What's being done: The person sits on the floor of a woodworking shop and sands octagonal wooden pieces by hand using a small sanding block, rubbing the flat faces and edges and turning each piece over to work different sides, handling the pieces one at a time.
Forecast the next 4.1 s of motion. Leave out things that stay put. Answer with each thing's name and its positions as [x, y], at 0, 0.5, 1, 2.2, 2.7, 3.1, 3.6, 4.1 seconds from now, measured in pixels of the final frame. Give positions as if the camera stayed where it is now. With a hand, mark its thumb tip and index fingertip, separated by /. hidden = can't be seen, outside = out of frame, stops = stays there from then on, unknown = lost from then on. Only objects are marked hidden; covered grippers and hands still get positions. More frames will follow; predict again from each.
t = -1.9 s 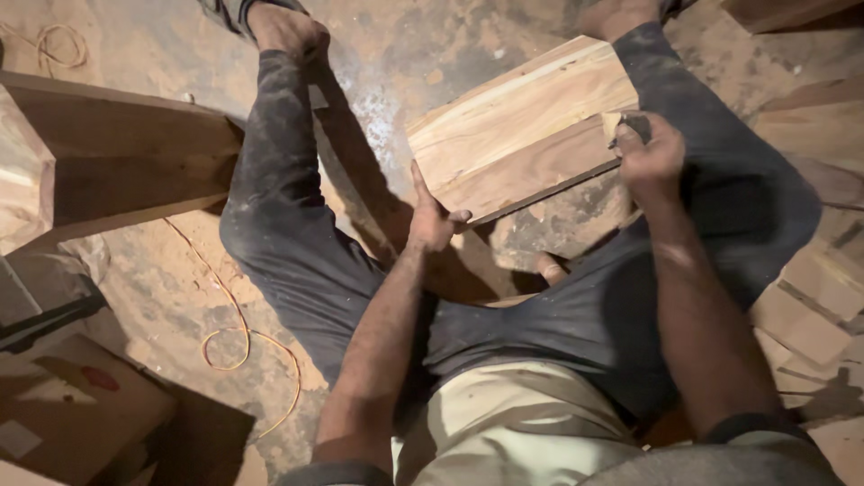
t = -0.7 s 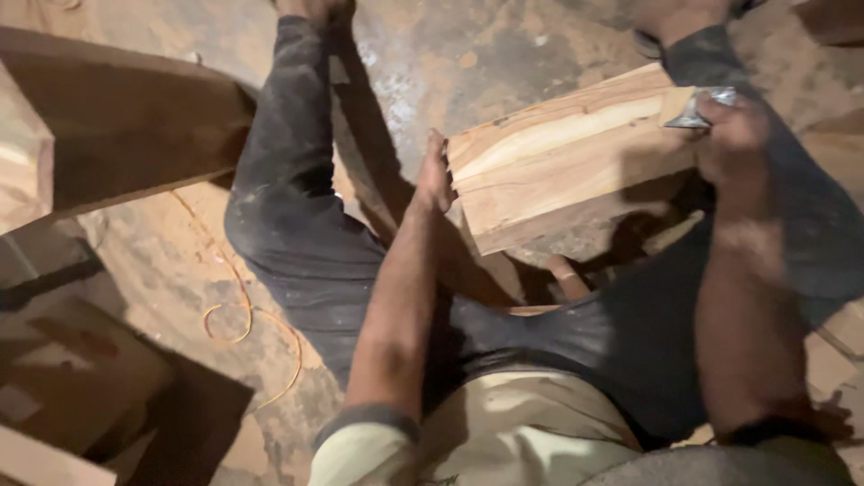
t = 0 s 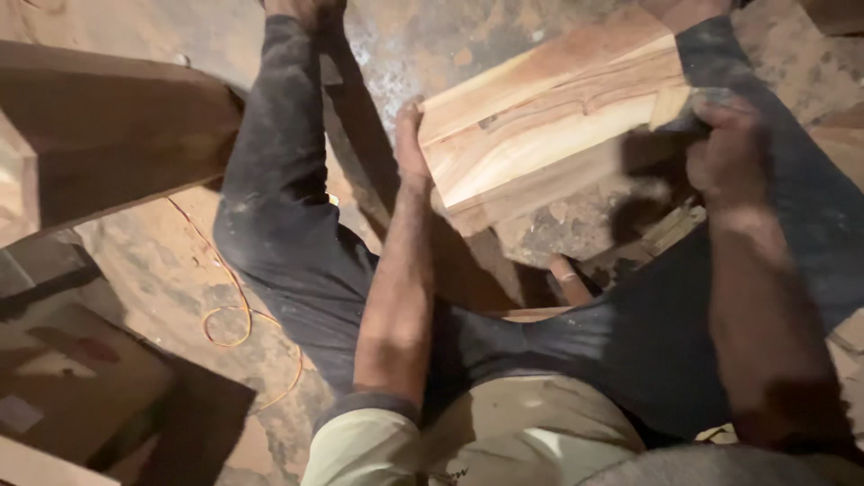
octagonal wooden piece: [553, 121] [503, 92] [502, 91] [503, 98] [513, 134] [513, 142] [508, 158] [505, 154]
small grey and tan sanding block: [686, 108] [590, 127] [544, 99] [612, 186] [671, 170] [653, 165] [618, 173] [586, 185]
left hand: [408, 101]/[426, 89] [374, 112]/[383, 106] [385, 107]/[395, 106] [432, 144]/[387, 96] [454, 200]/[420, 172] [460, 216]/[429, 186] [410, 203]/[381, 182] [399, 177]/[377, 162]
right hand: [711, 114]/[712, 90] [597, 127]/[594, 114] [555, 109]/[535, 85] [610, 188]/[615, 176] [669, 165]/[665, 161] [651, 161]/[649, 151] [619, 178]/[623, 164] [582, 196]/[587, 172]

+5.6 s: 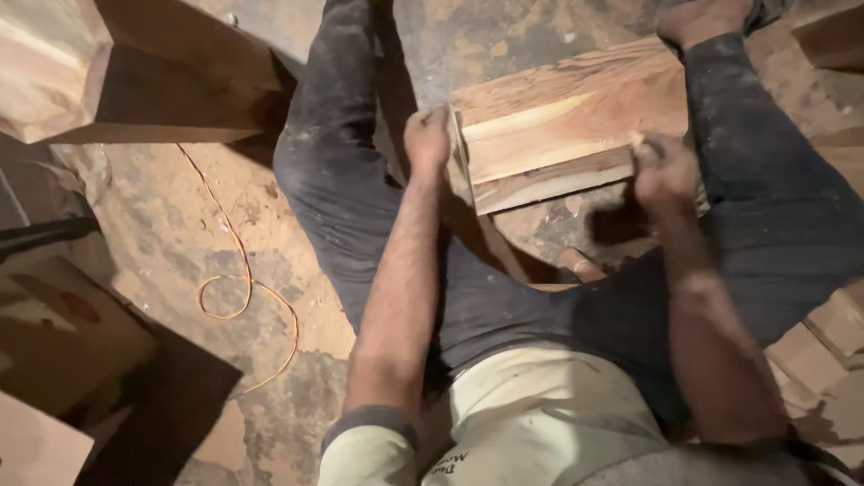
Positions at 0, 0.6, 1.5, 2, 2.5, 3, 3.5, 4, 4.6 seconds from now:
octagonal wooden piece: [567, 124] [572, 148] [572, 178] [570, 178] [576, 170] [580, 119] [566, 100] [568, 99] [574, 160]
small grey and tan sanding block: [645, 144] [707, 135] [693, 144] [691, 138] [687, 129] [705, 119] [696, 125] [680, 98] [704, 118]
left hand: [442, 101]/[438, 105] [483, 171]/[465, 162] [467, 157]/[461, 175] [447, 117]/[461, 147] [455, 125]/[485, 129] [447, 78]/[462, 76] [421, 63]/[442, 46] [468, 79]/[467, 83] [478, 145]/[485, 154]
right hand: [639, 151]/[640, 140] [708, 137]/[709, 126] [704, 139]/[695, 137] [702, 132]/[690, 129] [697, 130]/[685, 128] [723, 117]/[712, 103] [717, 114]/[700, 103] [690, 100]/[694, 77] [724, 109]/[702, 100]

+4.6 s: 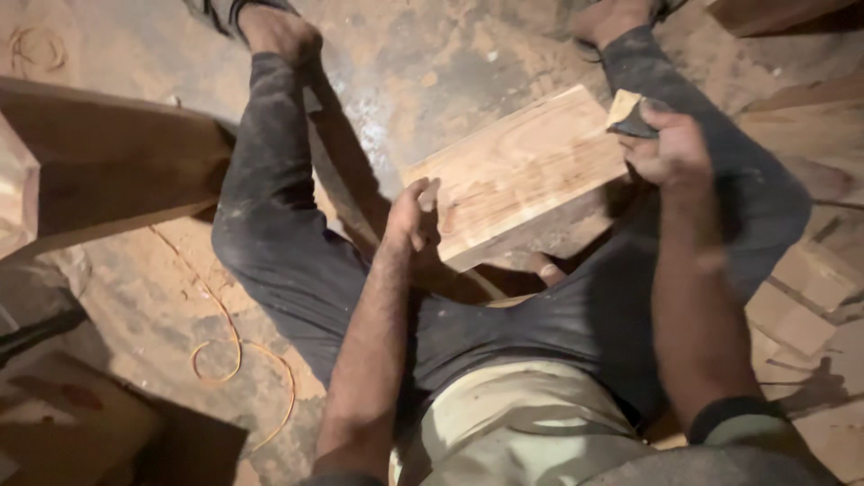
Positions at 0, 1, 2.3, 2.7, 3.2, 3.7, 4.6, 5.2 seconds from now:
octagonal wooden piece: [520, 175] [513, 169] [467, 123] [441, 134] [444, 136] [444, 137] [412, 94] [420, 137]
small grey and tan sanding block: [632, 115] [613, 96] [547, 134] [429, 224] [423, 228] [421, 232] [381, 80] [499, 193]
left hand: [426, 178]/[437, 183] [383, 143]/[432, 145] [338, 171]/[363, 186] [312, 198]/[322, 218] [298, 205]/[332, 204] [298, 197]/[335, 204] [344, 163]/[359, 189] [273, 199]/[317, 168]
right hand: [647, 104]/[627, 97] [624, 81]/[607, 80] [548, 118]/[550, 101] [436, 230]/[433, 222] [432, 238]/[436, 232] [429, 239]/[438, 236] [380, 79]/[374, 45] [504, 188]/[498, 183]

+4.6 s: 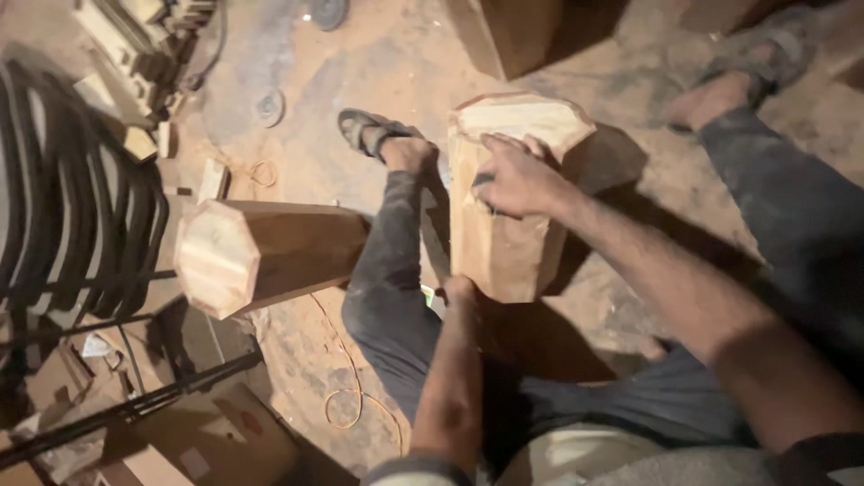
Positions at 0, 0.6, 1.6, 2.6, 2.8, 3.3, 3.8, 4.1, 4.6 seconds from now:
octagonal wooden piece: [513, 196] [523, 230] [595, 231] [600, 234] [596, 233] [598, 235] [600, 230] stops
small grey and tan sanding block: [483, 193] [592, 284] [750, 214] [596, 327] [593, 325] [593, 323] [583, 317] [571, 317] [568, 305]
left hand: [457, 251]/[469, 272] [399, 285]/[431, 262] [560, 200]/[521, 151] [526, 251]/[506, 220] [526, 251]/[505, 218] [527, 250]/[508, 219] [530, 246]/[509, 217] stops
right hand: [482, 193]/[478, 168] [596, 280]/[591, 275] [781, 211]/[753, 191] [610, 348]/[589, 322] [602, 359]/[586, 328] [608, 343]/[594, 312] [596, 337]/[570, 313] [580, 330]/[559, 313] [576, 304]/[560, 300]

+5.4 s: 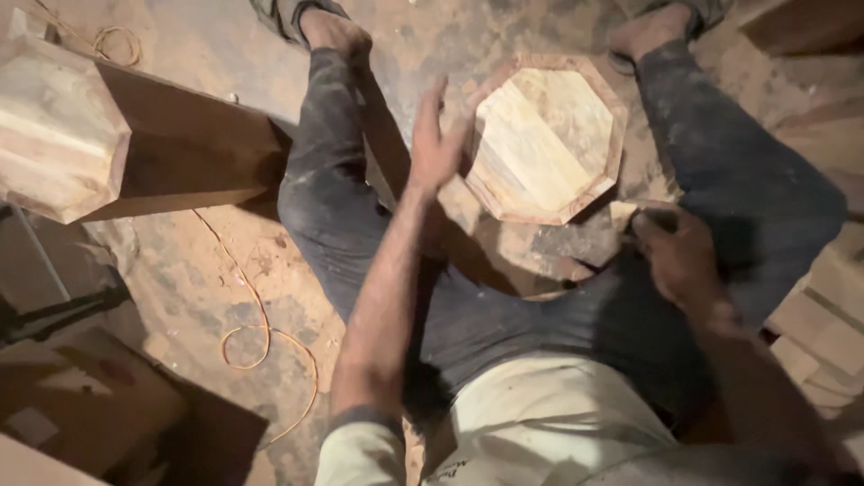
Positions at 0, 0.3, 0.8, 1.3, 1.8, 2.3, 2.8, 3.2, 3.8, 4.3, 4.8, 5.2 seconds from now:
octagonal wooden piece: [545, 143] [534, 144] [534, 152] [538, 151] [539, 151] [543, 152] [535, 156] [522, 161] [506, 157] [530, 157] [546, 155] [544, 157]
small grey and tan sanding block: [640, 217] [583, 230] [645, 132] [609, 176] [628, 158] [664, 190] [620, 193] [592, 181] [567, 201] [624, 176] [617, 184] [601, 223]
left hand: [468, 118]/[445, 80] [494, 87]/[496, 68] [470, 179]/[452, 157] [474, 179]/[454, 159] [476, 176]/[451, 157] [471, 110]/[442, 86] [477, 113]/[469, 99] [463, 118]/[463, 111] [456, 112]/[442, 93] [502, 83]/[501, 64] [528, 84]/[518, 63] [522, 82]/[517, 76]
right hand: [636, 216]/[629, 209] [593, 239]/[579, 216] [647, 136]/[642, 134] [606, 191]/[605, 180] [644, 158]/[629, 143] [667, 194]/[665, 179] [634, 197]/[623, 181] [604, 195]/[605, 184] [563, 233]/[567, 226] [638, 197]/[632, 176] [623, 185]/[611, 173] [604, 220]/[597, 208]

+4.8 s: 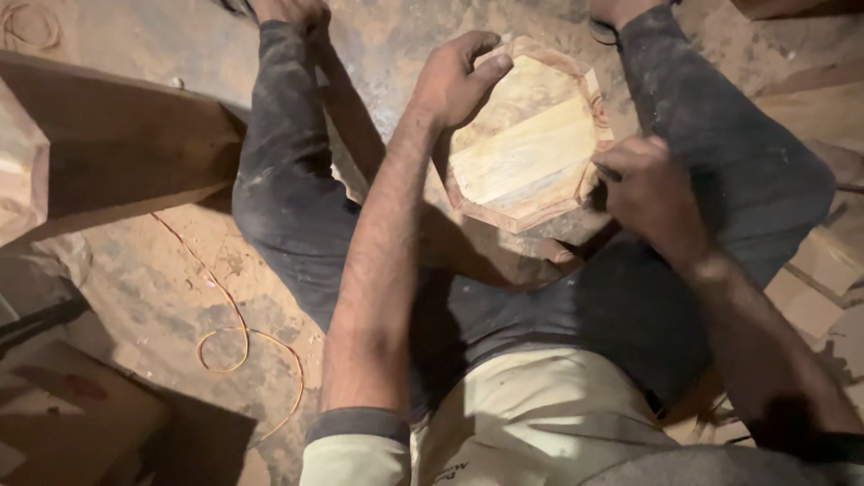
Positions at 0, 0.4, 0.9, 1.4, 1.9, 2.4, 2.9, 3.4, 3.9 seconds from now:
octagonal wooden piece: [527, 138] [525, 140] [507, 133] [516, 135] [517, 136] [515, 125] [516, 122] [513, 120] [506, 129]
small grey and tan sanding block: [603, 170] [588, 211] [556, 213] [546, 219] [515, 236] [512, 236] [506, 197] [507, 213] [601, 204]
left hand: [505, 61]/[493, 37] [499, 60]/[492, 52] [448, 73]/[443, 63] [447, 71]/[442, 61] [452, 73]/[443, 60] [454, 64]/[443, 53] stops
right hand: [610, 171]/[597, 159] [591, 208]/[583, 195] [560, 255]/[568, 240] [563, 240]/[540, 212] [539, 247]/[515, 222] [538, 246]/[507, 222] [523, 203]/[497, 189] [536, 222]/[510, 220] [599, 205]/[591, 191]

